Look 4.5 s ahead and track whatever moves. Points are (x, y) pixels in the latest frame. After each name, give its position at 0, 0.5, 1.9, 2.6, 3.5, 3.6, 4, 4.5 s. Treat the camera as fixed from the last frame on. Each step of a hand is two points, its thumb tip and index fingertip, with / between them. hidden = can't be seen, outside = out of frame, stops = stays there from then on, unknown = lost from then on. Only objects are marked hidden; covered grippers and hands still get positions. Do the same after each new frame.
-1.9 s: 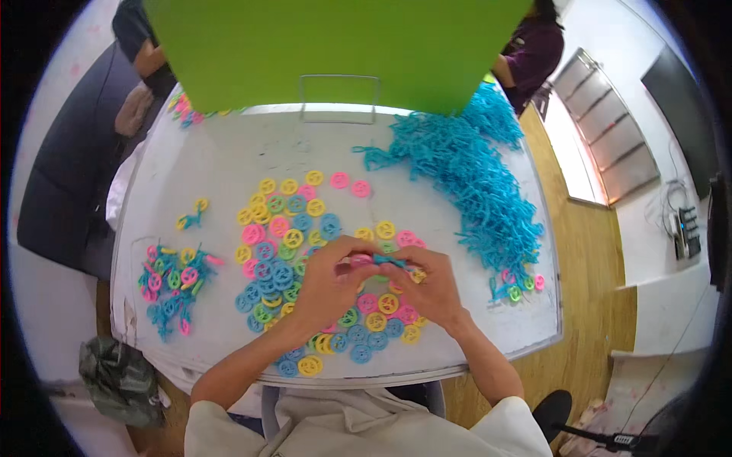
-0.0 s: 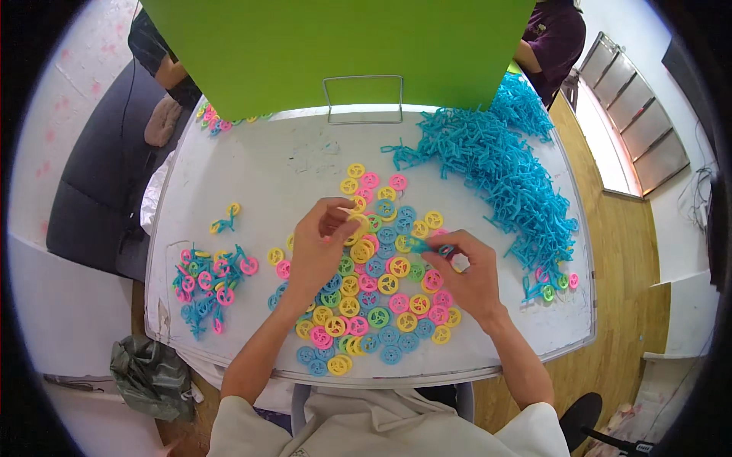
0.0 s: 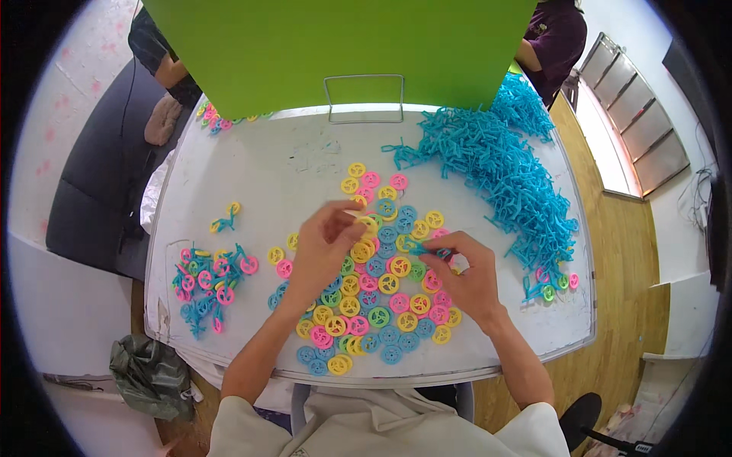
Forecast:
teal plastic bike frame: (427, 249) (415, 266) (422, 257) (414, 261) (431, 252) (448, 241) (441, 246) (431, 255)
yellow plastic wheel: (365, 227) (387, 254) (403, 255) (399, 261) (407, 264) (429, 266) hidden hidden
yellow plastic wheel: hidden (327, 233) (327, 233) (327, 233) (327, 233) (333, 236) (360, 245) (395, 257)
left hand: (361, 227)/(357, 219) (386, 248)/(387, 249) (390, 258)/(401, 241) (385, 259)/(397, 253) (400, 266)/(404, 252) (376, 242)/(376, 227) (331, 234)/(326, 227) (393, 257)/(392, 250)
right hand: (429, 261)/(429, 243) (420, 270)/(413, 259) (426, 256)/(420, 254) (428, 268)/(423, 259) (440, 258)/(436, 245) (453, 247)/(446, 239) (436, 251)/(431, 243) (420, 261)/(420, 248)

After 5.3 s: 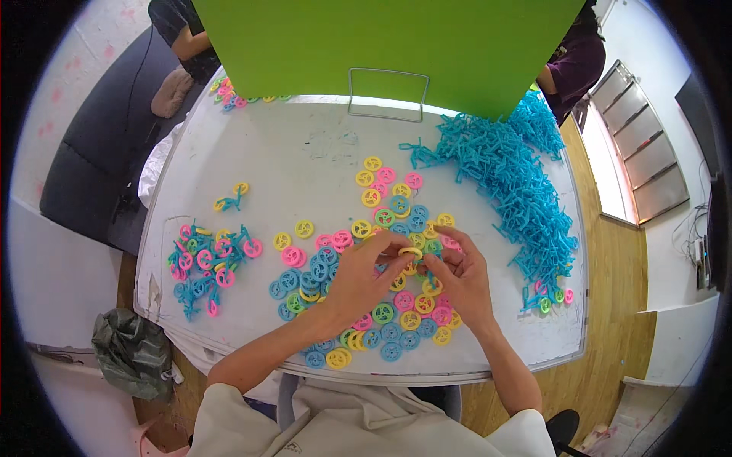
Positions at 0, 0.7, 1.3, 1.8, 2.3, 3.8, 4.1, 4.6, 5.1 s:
teal plastic bike frame: (432, 260) (425, 273) (420, 263) (309, 222) hidden hidden hidden hidden hidden
yellow plastic wheel: hidden (420, 295) (408, 285) hidden hidden hidden hidden hidden hidden
yellow plastic wheel: (409, 252) (415, 249) (407, 249) (310, 198) hidden hidden hidden hidden hidden
yellow plastic wheel: (282, 241) (282, 241) (282, 241) (282, 241) (282, 241) (142, 285) stops
teal plastic bike frame: hidden hidden hidden hidden hidden (425, 257) (434, 251) (439, 257) (442, 264)
yellow plastic wheel: (304, 228) (304, 228) (304, 228) (304, 228) (304, 228) (304, 228) (304, 228) (338, 231) (407, 261)
left hand: (411, 258)/(406, 247) (405, 257)/(409, 242) (399, 253)/(401, 239) (301, 195)/(317, 191) (240, 195)/(239, 195) (135, 281)/(131, 277) (186, 248)/(183, 233) (333, 234)/(333, 222) (409, 258)/(407, 255)
right hand: (427, 258)/(432, 234) (426, 260)/(428, 259) (422, 261)/(426, 257) (453, 250)/(460, 230) (500, 239)/(502, 234) (431, 262)/(426, 247) (430, 260)/(426, 246) (429, 266)/(430, 252) (429, 270)/(432, 260)

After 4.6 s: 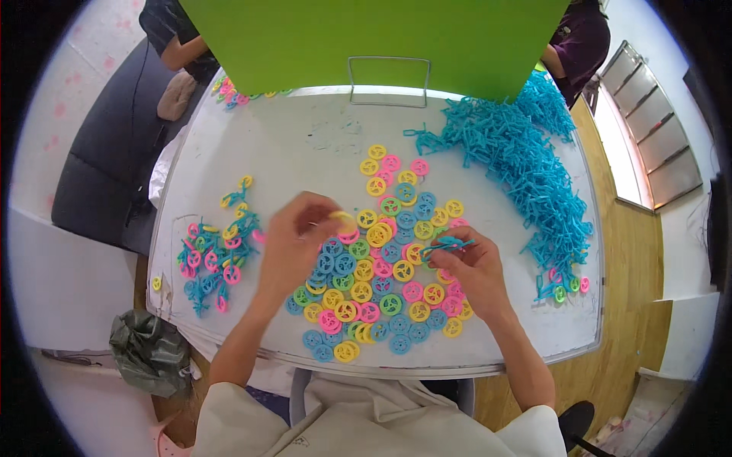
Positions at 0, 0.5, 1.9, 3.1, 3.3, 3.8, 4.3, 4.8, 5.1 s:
teal plastic bike frame: (447, 244) (451, 252) (445, 256) (430, 258) (429, 256) (428, 260) (436, 256) (458, 230) (457, 233)
yellow plastic wheel: (342, 222) (413, 250) (409, 249) (419, 243) (416, 240) (420, 245) (411, 246) (451, 262) (462, 267)
left hand: (338, 224)/(337, 212) (416, 247)/(414, 244) (409, 250)/(403, 242) (405, 247)/(408, 233) (405, 245)/(409, 231) (406, 252)/(411, 237) (409, 247)/(411, 233) (374, 230)/(374, 213) (385, 234)/(380, 220)
right hand: (437, 254)/(438, 240) (437, 259)/(440, 249) (428, 256)/(436, 253) (433, 251)/(432, 246) (433, 250)/(432, 246) (432, 252)/(430, 248) (428, 263)/(434, 245) (468, 234)/(465, 219) (461, 237)/(454, 223)

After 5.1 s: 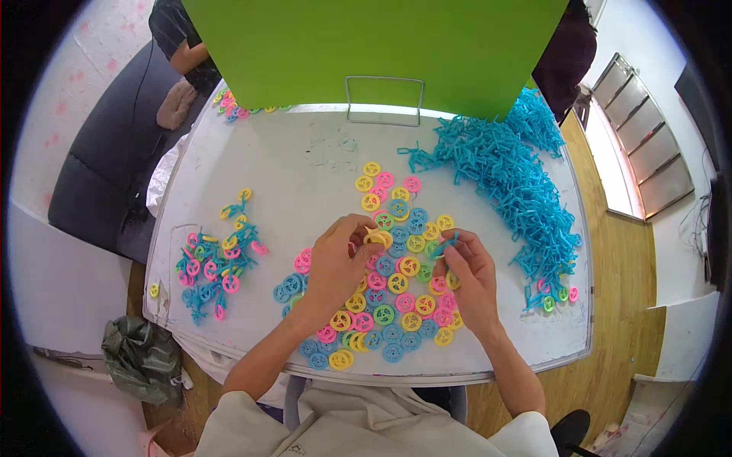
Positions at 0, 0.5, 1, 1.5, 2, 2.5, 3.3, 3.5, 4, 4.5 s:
teal plastic bike frame: (446, 246) (432, 262) (428, 264) (424, 263) (424, 273) (415, 279) (393, 262) (271, 215) hidden hidden
yellow plastic wheel: (452, 278) hidden hidden hidden (453, 278) (414, 298) (395, 286) hidden hidden hidden
yellow plastic wheel: (379, 238) (387, 244) (402, 263) (398, 263) (406, 259) (405, 260) (381, 247) (253, 213) hidden hidden
left hand: (378, 247)/(373, 233) (388, 244)/(383, 235) (403, 257)/(400, 255) (398, 260)/(395, 256) (398, 255)/(405, 246) (395, 255)/(400, 244) (366, 235)/(376, 232) (240, 209)/(252, 205) (262, 231)/(265, 212) (393, 243)/(395, 232)
right hand: (450, 250)/(444, 236) (422, 265)/(427, 244) (415, 276)/(424, 241) (409, 277)/(412, 250) (421, 269)/(422, 252) (418, 265)/(423, 262) (412, 282)/(411, 255) (449, 252)/(449, 237) (515, 220)/(521, 210) (506, 215)/(502, 212)

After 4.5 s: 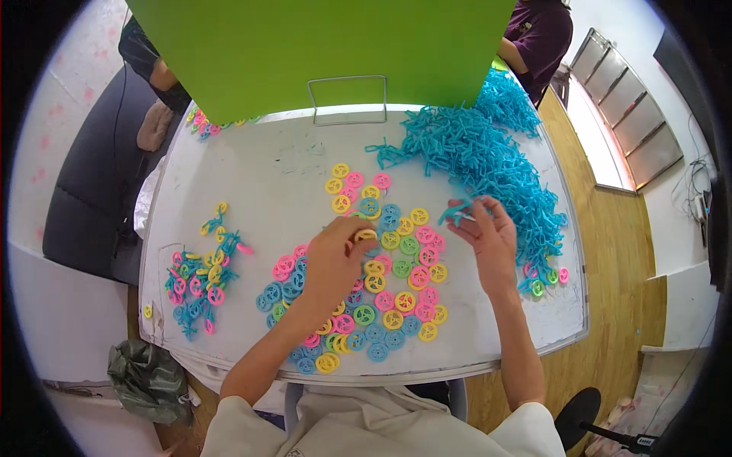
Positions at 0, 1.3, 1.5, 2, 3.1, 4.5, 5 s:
teal plastic bike frame: (457, 213) (413, 258) (415, 263) (410, 254) (409, 252) (417, 242) (419, 251)
yellow plastic wheel: (366, 235) (383, 258) (387, 257) (383, 255) (390, 250) (408, 262) (421, 266)
left hand: (369, 242)/(370, 231) (382, 253)/(382, 250) (386, 251)/(386, 253) (385, 255)/(382, 251) (382, 251)/(388, 234) (382, 256)/(384, 243) (379, 244)/(372, 238)
right hand: (482, 203)/(478, 200) (406, 270)/(403, 253) (417, 268)/(405, 254) (401, 265)/(402, 250) (406, 259)/(408, 247) (419, 256)/(416, 235) (422, 258)/(417, 245)

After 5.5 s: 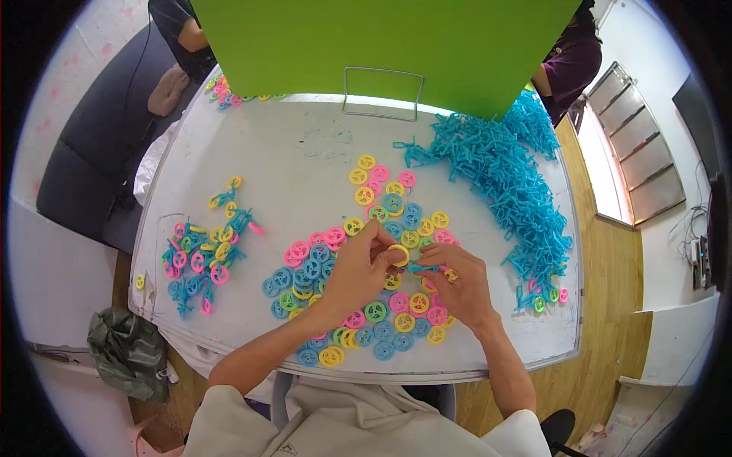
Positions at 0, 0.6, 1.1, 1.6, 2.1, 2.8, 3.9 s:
teal plastic bike frame: (423, 268) (421, 270) (421, 268) (429, 262) (434, 259) (432, 258) (324, 191)
yellow plastic wheel: (450, 274) (449, 276) (449, 275) hidden hidden hidden (332, 219)
yellow plastic wheel: (398, 255) (397, 258) (398, 261) (409, 256) (413, 256) (411, 256) (281, 206)
left hand: (400, 250)/(393, 247) (399, 251)/(391, 251) (402, 255)/(391, 256) (400, 253)/(411, 243) (404, 253)/(408, 246) (399, 255)/(405, 247) (304, 194)/(313, 182)
right hand: (426, 274)/(423, 262) (426, 277)/(424, 265) (421, 276)/(422, 268) (422, 270)/(423, 261) (427, 264)/(427, 255) (425, 259)/(419, 254) (412, 297)/(417, 274)

